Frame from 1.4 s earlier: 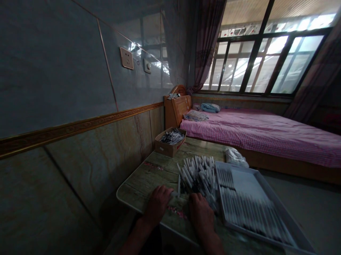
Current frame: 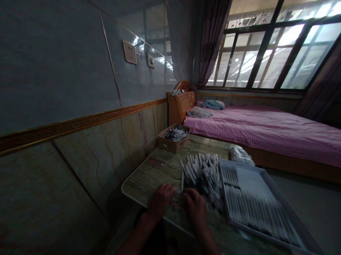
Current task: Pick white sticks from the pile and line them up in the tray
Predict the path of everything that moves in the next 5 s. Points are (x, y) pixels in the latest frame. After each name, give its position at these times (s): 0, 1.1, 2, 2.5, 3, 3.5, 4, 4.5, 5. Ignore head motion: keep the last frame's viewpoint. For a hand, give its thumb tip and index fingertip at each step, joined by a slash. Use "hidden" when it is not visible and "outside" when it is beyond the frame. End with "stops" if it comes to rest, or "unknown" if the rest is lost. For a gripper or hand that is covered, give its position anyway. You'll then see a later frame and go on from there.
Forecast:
white pen-like stick: (178, 192) (184, 181) (179, 188) (179, 188) (179, 189) (178, 189) (196, 178) stops
left hand: (172, 193)/(177, 192) (168, 182)/(164, 174) (178, 184)/(179, 188) (179, 185)/(179, 187) (179, 185)/(180, 188) (179, 185)/(180, 189) (185, 171)/(188, 170) (191, 168)/(193, 165) (195, 165)/(194, 160)
right hand: (185, 194)/(182, 192) (195, 191)/(192, 195) (190, 195)/(188, 200) (189, 195)/(188, 203) (189, 198)/(187, 201) (189, 195)/(186, 204) (204, 190)/(196, 193) stops

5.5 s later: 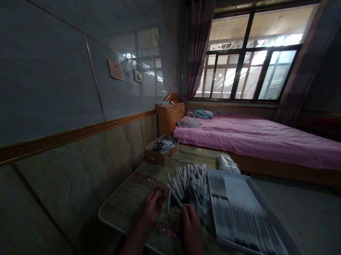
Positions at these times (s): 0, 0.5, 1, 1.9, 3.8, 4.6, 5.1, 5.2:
white pen-like stick: (175, 197) (169, 203) (165, 205) (166, 206) (226, 186) (222, 188) hidden hidden
left hand: (161, 192)/(160, 188) (155, 192)/(155, 189) (155, 192)/(155, 190) (157, 192)/(159, 191) (166, 193)/(167, 192) (161, 191)/(163, 191) stops
right hand: (183, 207)/(179, 210) (176, 212)/(174, 214) (176, 214)/(174, 214) (175, 214)/(171, 216) (230, 188)/(232, 194) (223, 186)/(221, 185) (201, 200)/(201, 201) (201, 200)/(201, 201)

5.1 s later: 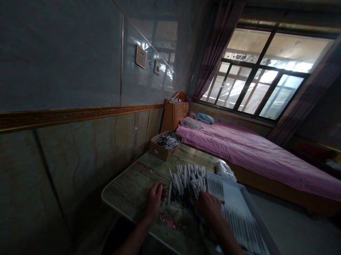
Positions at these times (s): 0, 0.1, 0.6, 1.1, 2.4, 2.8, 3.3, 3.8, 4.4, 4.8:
white pen-like stick: hidden hidden (189, 190) (167, 192) (162, 188) (164, 190) (168, 197) (166, 191) (171, 192) (174, 195)
left hand: (164, 184)/(165, 186) (164, 185)/(165, 186) (167, 187)/(167, 187) (170, 187)/(169, 192) (158, 181)/(159, 186) (162, 183)/(160, 188) (167, 191)/(166, 195) (163, 187)/(161, 189) (167, 189)/(166, 191) (170, 192)/(169, 192)
right hand: (200, 199)/(200, 200) (200, 199)/(200, 200) (194, 202)/(193, 205) (185, 212)/(183, 212) (182, 217)/(180, 222) (188, 216)/(184, 219) (173, 198)/(176, 205) (180, 198)/(174, 194) (181, 197)/(179, 195) (181, 204)/(176, 194)

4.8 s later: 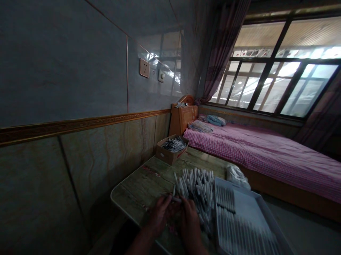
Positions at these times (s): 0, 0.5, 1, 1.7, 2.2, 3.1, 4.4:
left hand: (172, 196)/(172, 196) (171, 194)/(170, 196) (174, 198)/(172, 197) (176, 199)/(172, 198) stops
right hand: (184, 209)/(179, 198) (183, 212)/(178, 200) (187, 208)/(184, 205) (186, 207)/(184, 205) (186, 207)/(184, 207) (186, 209)/(182, 213) (187, 210)/(181, 215)

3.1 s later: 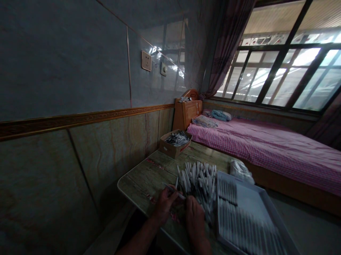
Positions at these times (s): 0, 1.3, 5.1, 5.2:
white pen-like stick: (178, 194) (179, 195) (186, 196) (185, 196)
right hand: (187, 199)/(184, 203) (188, 200)/(183, 204) (198, 208)/(197, 203) (198, 208)/(196, 204)

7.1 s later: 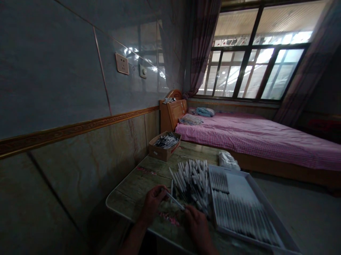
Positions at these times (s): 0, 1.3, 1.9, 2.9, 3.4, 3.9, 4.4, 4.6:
white pen-like stick: (175, 200) (231, 182) (228, 183) hidden hidden hidden hidden hidden
white pen-like stick: hidden hidden hidden hidden hidden (177, 179) (158, 190) (158, 190)
left hand: (166, 190)/(166, 190) (169, 193)/(169, 192) (168, 194)/(169, 193) (164, 194)/(167, 192) (167, 198)/(170, 195) (167, 198)/(170, 195) (161, 190)/(164, 193) (161, 190)/(163, 190)
right hand: (185, 209)/(181, 210) (237, 186)/(238, 192) (229, 185)/(230, 187) (208, 190)/(204, 187) (187, 191)/(185, 191) (184, 186)/(182, 188) (178, 206)/(174, 204) (189, 204)/(186, 201)

